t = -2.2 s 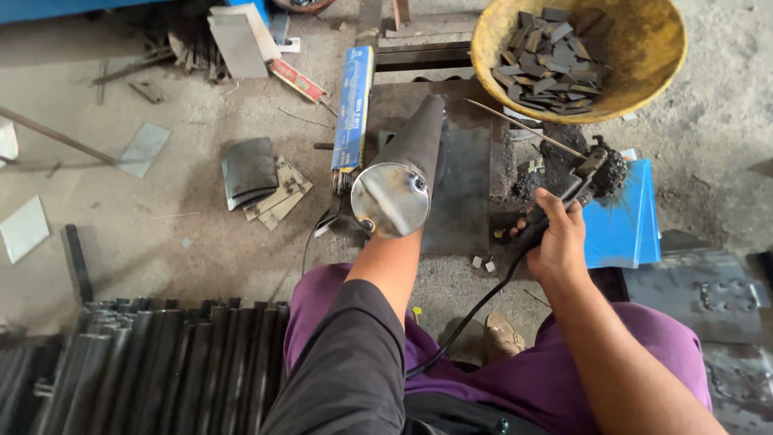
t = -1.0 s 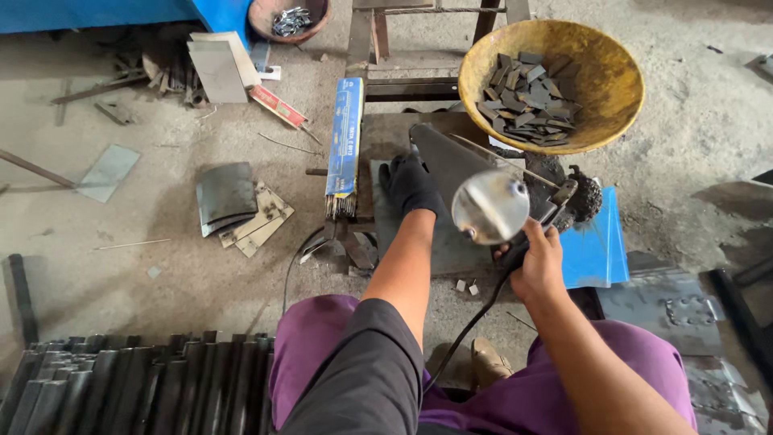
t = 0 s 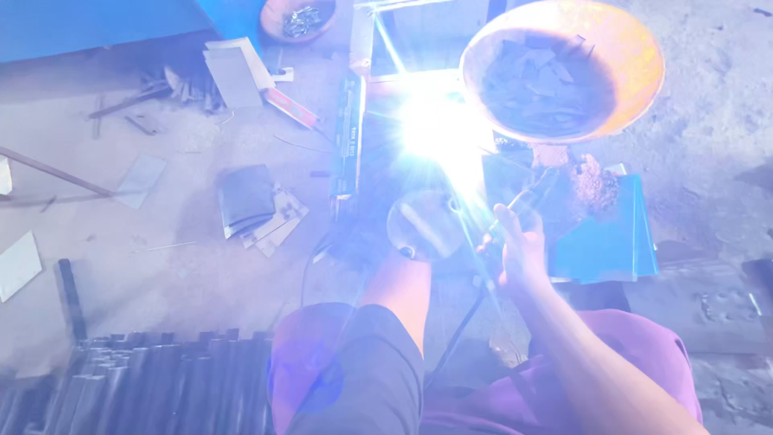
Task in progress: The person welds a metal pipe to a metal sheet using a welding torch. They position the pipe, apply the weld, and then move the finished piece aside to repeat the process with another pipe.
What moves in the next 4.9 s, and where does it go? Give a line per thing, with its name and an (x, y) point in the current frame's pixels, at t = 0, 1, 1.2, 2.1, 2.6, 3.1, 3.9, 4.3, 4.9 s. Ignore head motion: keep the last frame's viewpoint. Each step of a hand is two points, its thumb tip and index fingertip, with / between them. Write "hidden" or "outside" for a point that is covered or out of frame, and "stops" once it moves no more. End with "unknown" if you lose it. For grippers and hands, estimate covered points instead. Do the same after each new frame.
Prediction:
dark metal pipe with shiny end cap: (425, 191) (374, 187) (367, 188) (357, 186) (369, 180) (437, 163) (441, 161) (432, 158) (417, 157)
black welding electrode holder with rod: (512, 217) (520, 216) (519, 216) (514, 214) (552, 208) (559, 219) (519, 202) stops
left hand: (437, 162)/(434, 157) (434, 147)/(416, 142) (433, 148)/(416, 143) (429, 154)/(419, 146) (430, 155)/(418, 145) (432, 180)/(406, 148) (437, 183)/(442, 131) (449, 188)/(441, 126) (447, 169)/(453, 126)
right hand: (501, 208)/(512, 209) (509, 203)/(514, 217) (508, 202)/(513, 215) (503, 201)/(507, 213) (544, 192)/(545, 204) (554, 197)/(551, 209) (486, 222)/(526, 194) (481, 226)/(521, 192) (482, 233)/(513, 199)

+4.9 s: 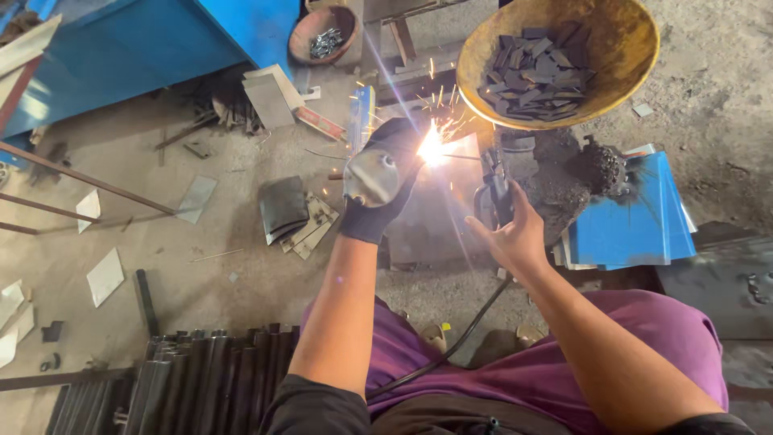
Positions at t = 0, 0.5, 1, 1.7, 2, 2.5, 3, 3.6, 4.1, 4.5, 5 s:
black welding electrode holder with rod: (498, 191) (499, 190) (499, 190) (498, 190) (497, 190) (496, 189) (496, 190) (496, 188) (495, 187) (496, 191) (527, 177)
left hand: (419, 164)/(416, 125) (422, 160)/(424, 126) (420, 164)/(413, 130) (418, 164)/(423, 125) (414, 162)/(410, 135) (419, 158)/(414, 138) (417, 162)/(418, 131) (416, 162)/(412, 142) (414, 164)/(405, 137) (415, 163)/(405, 135) (417, 157)/(399, 127)
right hand: (468, 220)/(497, 185) (470, 218)/(500, 184) (471, 219)/(498, 184) (469, 218)/(495, 186) (469, 217)/(494, 190) (469, 219)/(494, 185) (471, 219)/(493, 185) (470, 218)/(492, 184) (471, 218)/(492, 181) (470, 219)/(491, 182) (497, 188)/(518, 178)

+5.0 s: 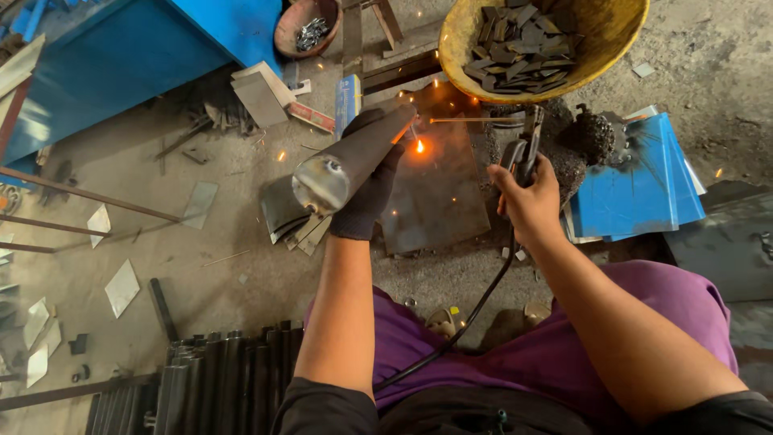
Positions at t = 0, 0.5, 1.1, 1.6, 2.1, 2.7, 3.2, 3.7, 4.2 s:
dark metal pipe with shiny end cap: (356, 155) (339, 173) (314, 196) stops
black welding electrode holder with rod: (523, 157) (500, 166) (387, 242) (375, 223) (370, 223) (368, 222) (372, 219) stops
left hand: (404, 147)/(382, 116) (386, 192)/(372, 175) (406, 251)/(400, 257) (398, 258)/(395, 268) (391, 249)/(390, 264) (385, 241)/(393, 246) (395, 231)/(401, 231) (387, 236)/(392, 250) (387, 237)/(393, 247)
right hand: (492, 171)/(514, 159) (489, 209)/(505, 155) (401, 260)/(393, 237) (389, 244)/(383, 221) (380, 244)/(379, 217) (377, 245)/(378, 217) (384, 243)/(383, 216) stops

